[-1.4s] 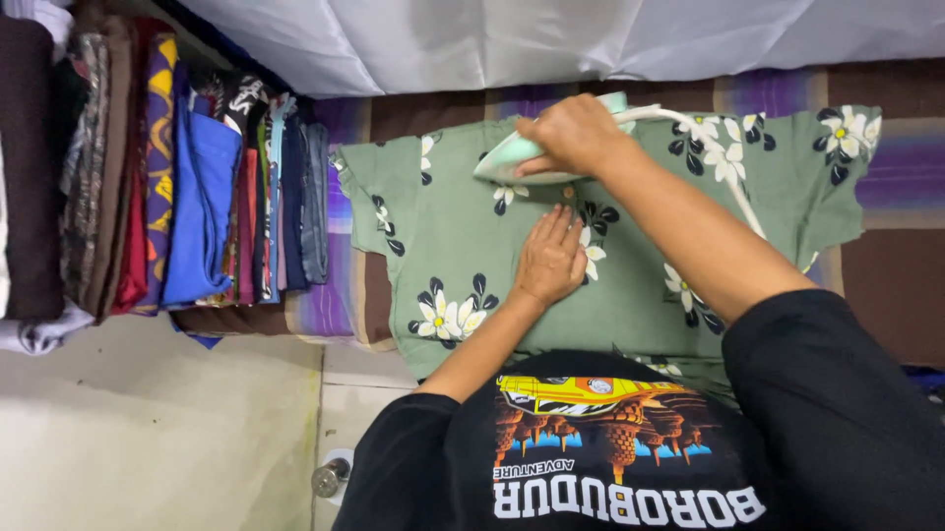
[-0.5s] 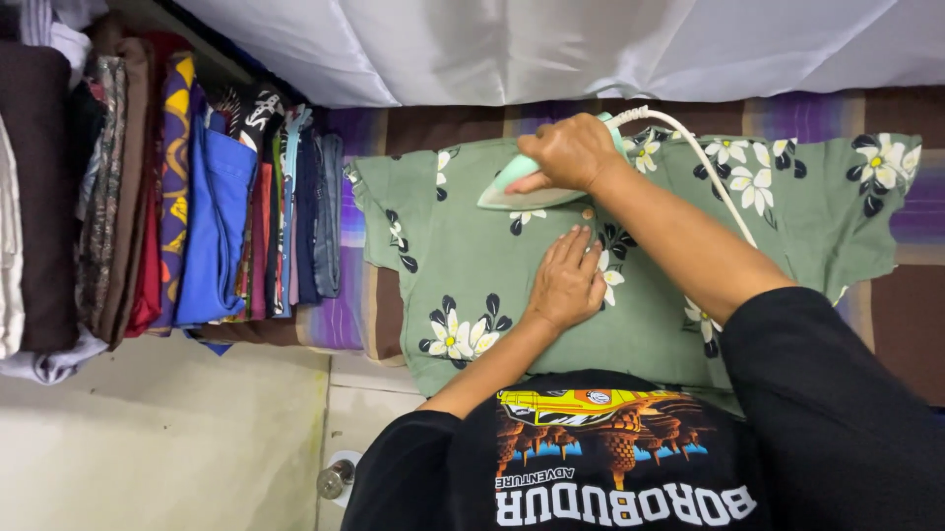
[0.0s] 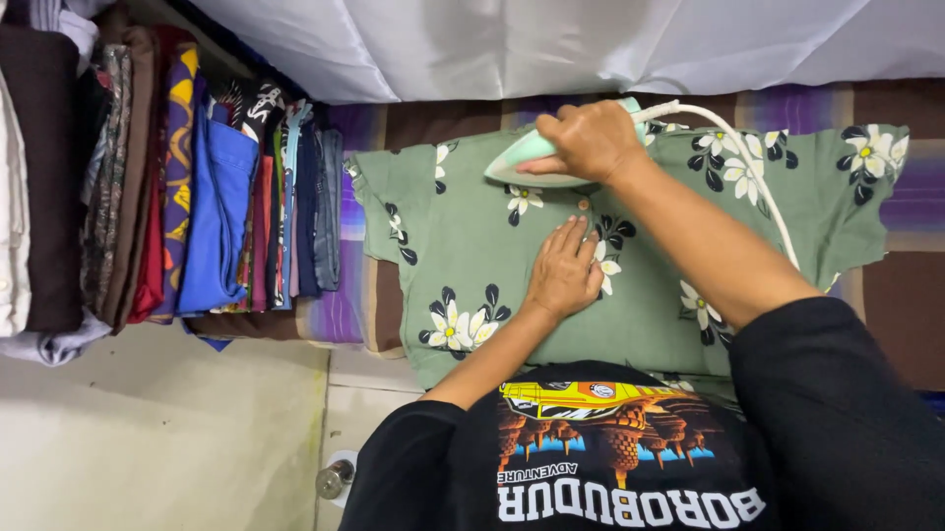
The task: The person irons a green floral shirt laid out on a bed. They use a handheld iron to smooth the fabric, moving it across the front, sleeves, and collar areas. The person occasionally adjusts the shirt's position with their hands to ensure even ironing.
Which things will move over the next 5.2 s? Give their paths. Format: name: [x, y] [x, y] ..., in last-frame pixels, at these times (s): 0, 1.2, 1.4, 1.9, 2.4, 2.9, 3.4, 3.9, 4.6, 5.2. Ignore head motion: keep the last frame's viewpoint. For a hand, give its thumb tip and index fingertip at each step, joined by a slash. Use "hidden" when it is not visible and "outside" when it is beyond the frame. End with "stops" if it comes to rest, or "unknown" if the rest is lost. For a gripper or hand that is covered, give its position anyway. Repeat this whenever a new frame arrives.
mint green and white iron: [561, 152] [681, 286] [686, 330] [572, 260] [675, 350] [538, 305] [723, 376] [713, 201] [740, 380] [731, 191]
green floral shirt: [617, 265] [617, 265] [617, 265] [607, 263] [610, 269] [612, 272] [609, 277] [611, 288] stops
left hand: [597, 263]/[596, 234] [486, 264]/[483, 243] [446, 284]/[437, 259] [411, 284]/[397, 293] [409, 280]/[396, 289] [408, 279]/[395, 287] [408, 287]/[389, 288] [610, 353]/[603, 299] stops
right hand: [517, 174]/[553, 136] [650, 271]/[698, 262] [655, 326]/[698, 311] [534, 251]/[570, 233] [647, 377]/[677, 344] [507, 309]/[526, 284] [695, 369]/[734, 349] [689, 166]/[743, 159] [725, 350]/[772, 358] [731, 144]/[771, 135]

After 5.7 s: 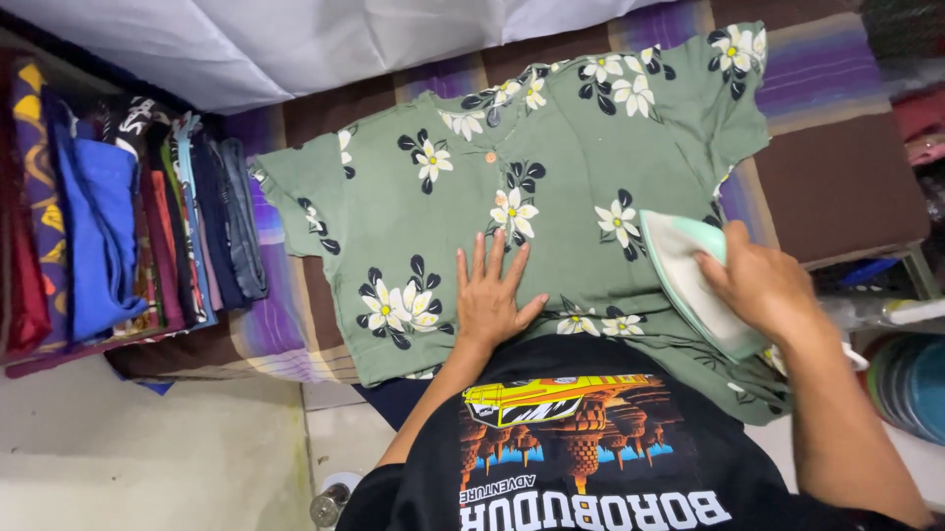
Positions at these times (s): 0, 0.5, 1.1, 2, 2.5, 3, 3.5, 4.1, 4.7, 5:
mint green and white iron: [706, 280] [842, 184] [840, 178] [770, 135] [620, 109] [624, 104] [646, 159] [582, 116] [652, 125] [583, 112]
left hand: [547, 293]/[528, 243] [550, 255]/[536, 224] [575, 68]/[558, 70] [466, 139]/[457, 153] [463, 145]/[456, 153] stops
right hand: [701, 253]/[734, 252] [858, 136]/[906, 143] [842, 138]/[894, 143] [754, 100]/[809, 101] [591, 86]/[626, 73] [593, 78]/[628, 65] [626, 150]/[648, 130] [560, 103]/[592, 81] [627, 101]/[665, 88] [553, 92]/[587, 77]

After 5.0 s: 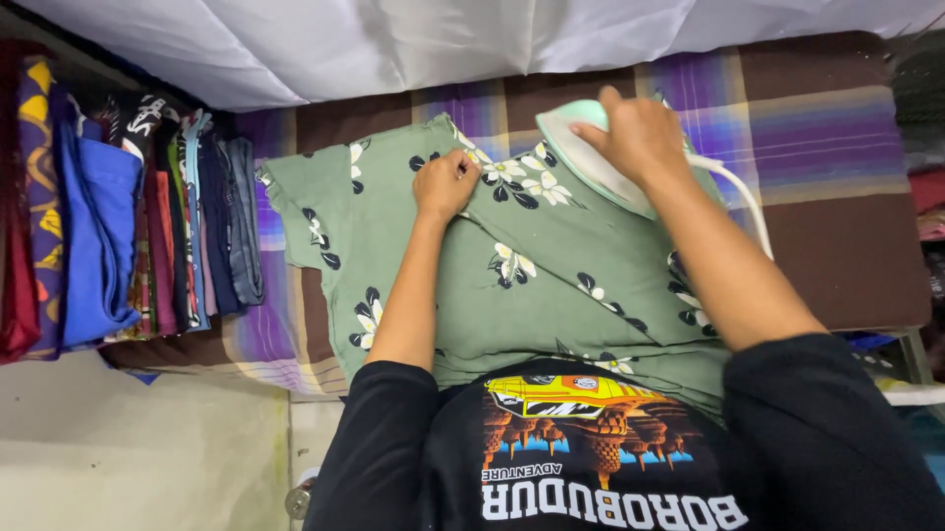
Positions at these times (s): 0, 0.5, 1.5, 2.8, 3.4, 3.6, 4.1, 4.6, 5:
mint green and white iron: [602, 156] [661, 220] [844, 229] [831, 263] [831, 263] [831, 263] hidden hidden hidden
green floral shirt: [524, 274] [527, 273] [529, 274] [546, 256] [532, 259] [533, 259] [555, 263] [540, 275] [537, 278]
left hand: [476, 170]/[469, 175] [477, 169]/[469, 176] [486, 182]/[471, 180] [516, 189]/[516, 171] [360, 305]/[339, 306] [359, 304]/[344, 306] [407, 340]/[409, 341] [410, 373]/[391, 383] [366, 283]/[348, 281]
right hand: [574, 132]/[611, 120] [643, 207]/[682, 190] [817, 190]/[895, 166] [822, 126]/[855, 109] [448, 156]/[463, 131] [467, 141]/[471, 132] [555, 155]/[572, 151] [550, 164]/[541, 146] [466, 238]/[462, 212]

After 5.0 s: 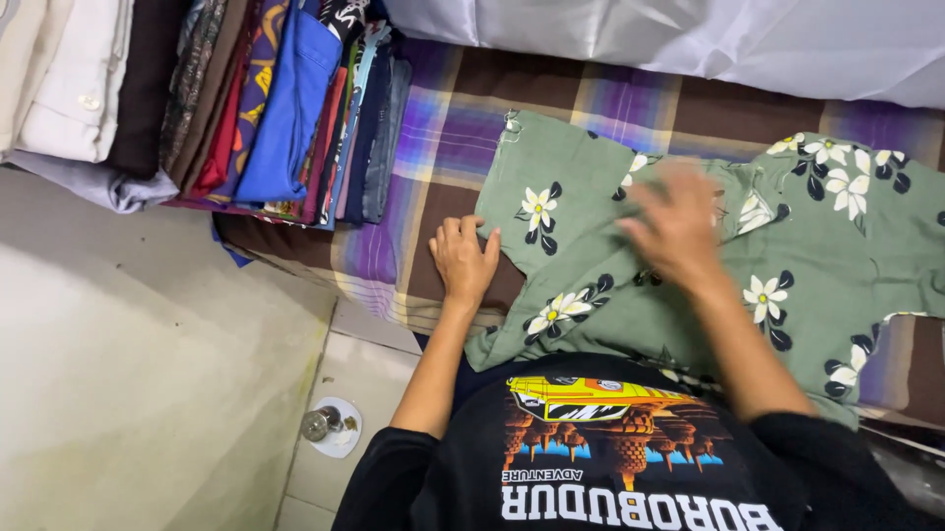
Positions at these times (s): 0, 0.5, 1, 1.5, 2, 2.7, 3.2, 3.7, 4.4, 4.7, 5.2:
mint green and white iron: hidden hidden [824, 191] [575, 183] [560, 118] [569, 176] [560, 213] [590, 175] [543, 145] [584, 201] [546, 138]
left hand: [495, 234]/[480, 226] [489, 234]/[480, 232] [481, 231]/[475, 228] [478, 231]/[475, 227] [476, 239]/[487, 228] [476, 232]/[475, 227] [485, 232]/[475, 232] [484, 233]/[474, 230] [476, 230]/[463, 223] [468, 226]/[462, 220] [482, 233]/[467, 223]

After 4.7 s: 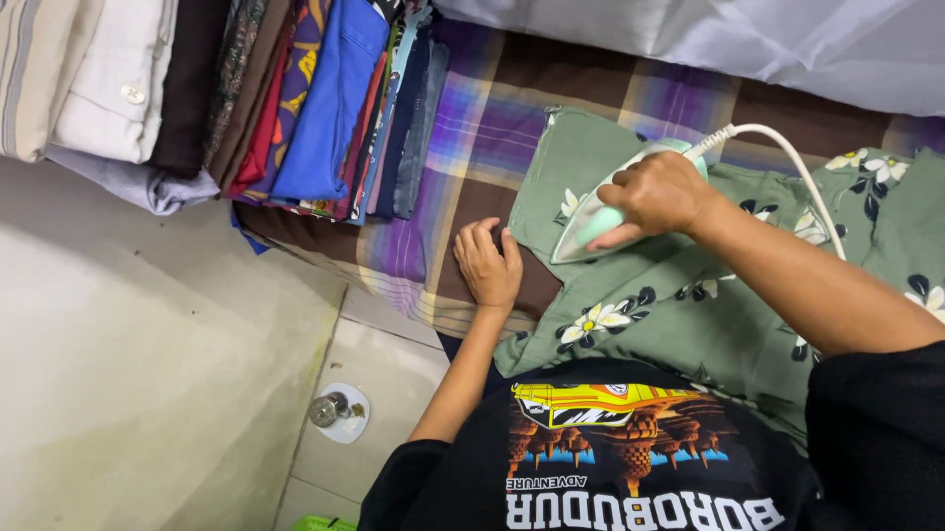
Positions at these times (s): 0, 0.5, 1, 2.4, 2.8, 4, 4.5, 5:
mint green and white iron: [620, 207] [586, 139] [666, 190] hidden outside stops
green floral shirt: [715, 295] [715, 295] [715, 295] [738, 309] [708, 290] [744, 301] [708, 239] [732, 245]
left hand: [501, 230]/[495, 222] [514, 236]/[499, 225] [511, 236]/[501, 226] [575, 295]/[559, 294] [458, 237]/[456, 240] [428, 164]/[439, 160] [542, 61]/[527, 93] [565, 316]/[563, 316]
right hand: [592, 249]/[627, 202] [540, 150]/[593, 115] [628, 208]/[678, 175] unknown

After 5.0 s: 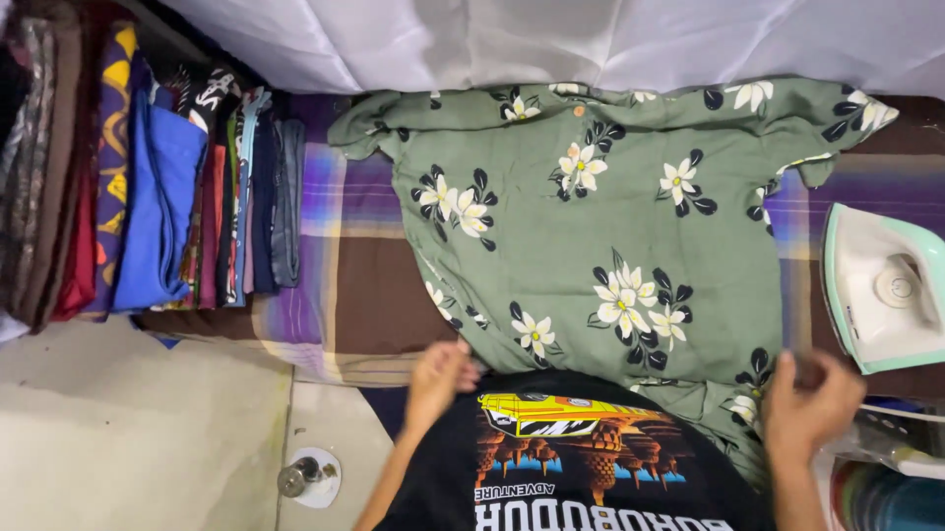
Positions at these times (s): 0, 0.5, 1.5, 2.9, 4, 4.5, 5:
green floral shirt: [594, 243] [592, 246] [584, 262] stops
left hand: [461, 343]/[463, 343] [470, 347]/[477, 340] [433, 365]/[409, 369] [387, 338]/[385, 359] [404, 188]/[384, 192] [428, 186]/[388, 172] [565, 360]/[574, 320]
right hand: [782, 349]/[810, 347] [731, 375]/[738, 393] [745, 381]/[748, 377] [765, 367]/[775, 395] [773, 175]/[807, 174] [752, 168]/[791, 159] [668, 293]/[698, 254]

